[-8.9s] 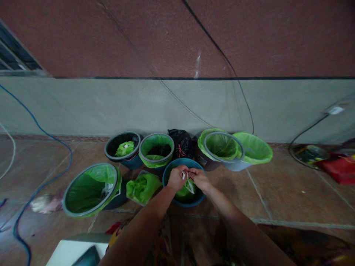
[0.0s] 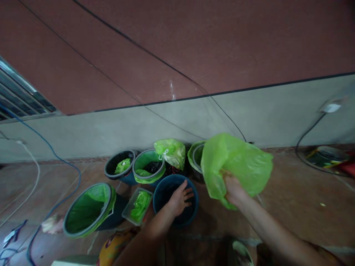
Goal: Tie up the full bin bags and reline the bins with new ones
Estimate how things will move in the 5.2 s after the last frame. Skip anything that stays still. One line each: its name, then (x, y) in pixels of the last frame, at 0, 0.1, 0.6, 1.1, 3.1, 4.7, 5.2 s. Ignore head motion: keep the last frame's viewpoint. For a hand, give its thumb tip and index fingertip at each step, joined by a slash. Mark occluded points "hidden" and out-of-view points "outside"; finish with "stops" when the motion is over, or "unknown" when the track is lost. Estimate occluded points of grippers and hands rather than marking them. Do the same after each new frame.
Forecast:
empty green bin liner: hidden hidden (253, 184) (215, 185) (172, 205) (180, 203) (173, 205)
left hand: (185, 181)/(191, 186) (187, 181)/(193, 186) (202, 191)/(191, 166) (182, 178)/(187, 176) (170, 193)/(168, 198) (157, 198)/(159, 195) (165, 195)/(168, 197)

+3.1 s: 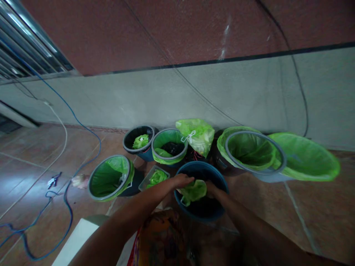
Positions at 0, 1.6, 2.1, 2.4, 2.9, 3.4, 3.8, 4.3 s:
empty green bin liner: (194, 192) (204, 193) (197, 194) (200, 195) (201, 192) (200, 203) (200, 198) (202, 192)
left hand: (195, 180)/(191, 185) (181, 184)/(181, 180) (188, 182)/(190, 183) (176, 174)/(177, 174) (173, 168)/(173, 170) (174, 177)/(177, 174) (181, 170)/(181, 174) (182, 163)/(183, 166)
right hand: (199, 187)/(197, 185) (235, 190)/(236, 189) (219, 188)/(216, 188) (224, 178)/(221, 181) (221, 179)/(221, 168) (209, 175)/(208, 179) (203, 173)/(204, 168) (207, 160)/(205, 161)

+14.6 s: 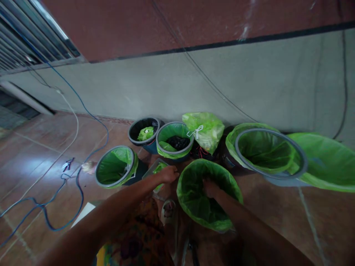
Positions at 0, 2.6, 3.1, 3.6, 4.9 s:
grey bin rim ring: (270, 153) (270, 153) (246, 158) (222, 163) (209, 188)

